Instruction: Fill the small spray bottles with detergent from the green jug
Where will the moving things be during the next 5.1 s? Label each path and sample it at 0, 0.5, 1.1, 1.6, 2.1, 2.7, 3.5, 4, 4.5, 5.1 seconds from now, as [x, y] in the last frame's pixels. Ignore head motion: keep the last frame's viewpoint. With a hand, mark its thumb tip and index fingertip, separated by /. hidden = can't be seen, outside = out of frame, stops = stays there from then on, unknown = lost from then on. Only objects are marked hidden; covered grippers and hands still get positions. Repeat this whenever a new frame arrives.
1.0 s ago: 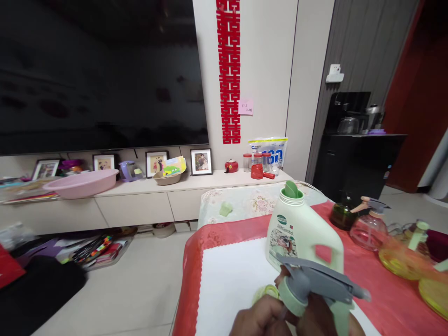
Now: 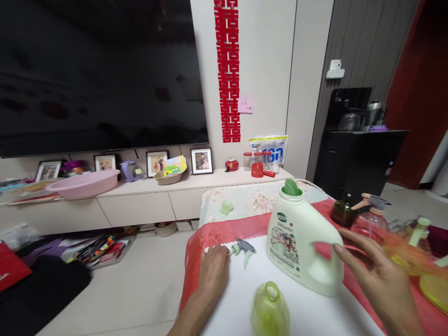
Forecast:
pale green detergent jug: [302, 239] [303, 240] [310, 253] [337, 265] [383, 286] [334, 248] [316, 225] [317, 232] [323, 249] [323, 249]
small yellow-green spray bottle: [270, 311] [270, 301] [274, 305] [260, 293] [255, 284] [256, 284] [258, 280] [259, 280] [253, 287] [253, 287]
right hand: [335, 247]/[338, 233] [318, 252]/[320, 245] [334, 261]/[343, 267] unknown

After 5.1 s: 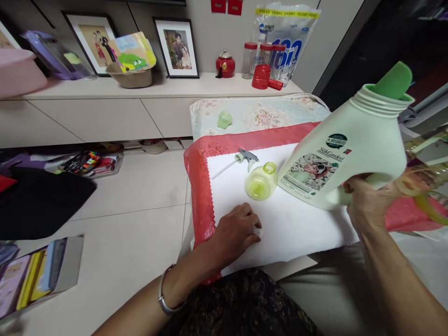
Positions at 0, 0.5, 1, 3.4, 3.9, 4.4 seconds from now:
pale green detergent jug: [346, 151] hidden hidden [337, 165] hidden hidden
small white round washer: [257, 231] [259, 204] [261, 169] hidden [230, 151] [228, 150]
left hand: [257, 239]/[259, 229] [259, 211]/[260, 214] [261, 172]/[261, 169] [225, 160]/[231, 166] [229, 152]/[234, 153] [232, 150]/[232, 153]

